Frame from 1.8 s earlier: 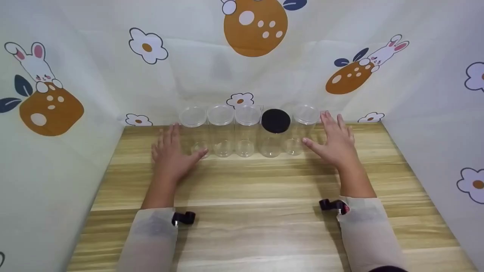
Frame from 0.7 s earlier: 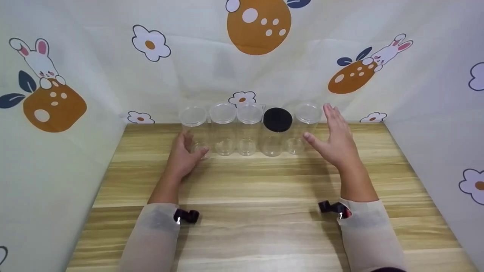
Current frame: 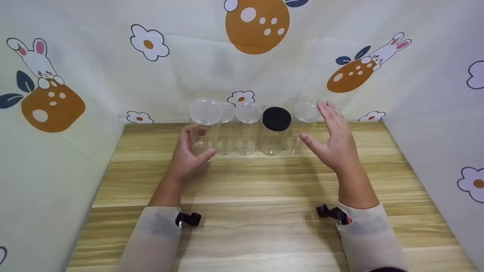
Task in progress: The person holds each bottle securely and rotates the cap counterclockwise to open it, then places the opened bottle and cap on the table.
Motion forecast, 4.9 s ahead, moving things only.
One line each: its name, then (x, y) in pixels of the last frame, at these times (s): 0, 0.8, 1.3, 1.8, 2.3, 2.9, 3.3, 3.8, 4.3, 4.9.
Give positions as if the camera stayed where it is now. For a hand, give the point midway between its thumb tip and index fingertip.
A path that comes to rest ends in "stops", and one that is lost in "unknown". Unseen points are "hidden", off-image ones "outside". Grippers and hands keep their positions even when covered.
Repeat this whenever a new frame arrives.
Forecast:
clear plastic bottle: (203, 134) (231, 140) (237, 142) (243, 146) stops
clear plastic screw cap: (206, 111) (245, 123) (255, 129) (266, 134) stops
left hand: (204, 141) (225, 149) (229, 150) (234, 153) stops
right hand: (306, 121) (282, 131) (264, 131) (257, 135) (259, 143) (263, 134) (259, 136) (261, 141) (261, 135) (260, 137)

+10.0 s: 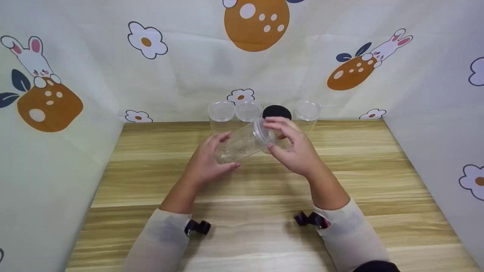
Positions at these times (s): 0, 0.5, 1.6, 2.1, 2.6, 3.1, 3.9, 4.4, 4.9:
clear plastic bottle: (240, 143) (242, 144) (244, 145) (244, 145) (244, 146) (244, 145) (199, 121) (177, 115) (169, 111)
clear plastic screw cap: (265, 132) (266, 133) (269, 134) (269, 136) (269, 135) (271, 134) (309, 112) (350, 107) (339, 121)
left hand: (232, 151) (234, 152) (235, 153) (235, 153) (235, 154) (235, 154) (197, 131) (178, 127) (168, 122)
right hand: (263, 137) (263, 132) (263, 133) (264, 140) (263, 133) (262, 134) (307, 112) (346, 103) (337, 119)

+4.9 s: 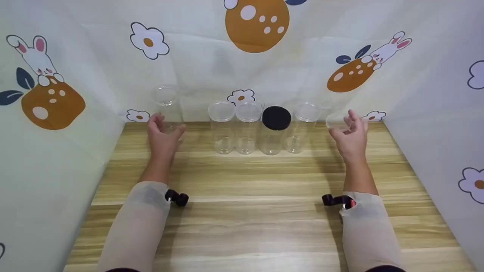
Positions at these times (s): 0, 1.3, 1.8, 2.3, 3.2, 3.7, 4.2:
clear plastic screw cap: (338, 122) (319, 141) stops
clear plastic screw cap: (222, 111) (222, 111) (222, 111) (222, 111) (222, 112) (221, 111) (224, 100)
left hand: (169, 121) (170, 119) (165, 123) (181, 126) (217, 135) (221, 135) (219, 130)
right hand: (336, 121) (318, 138) (325, 120) (324, 114) (309, 115) (305, 117) (295, 118)

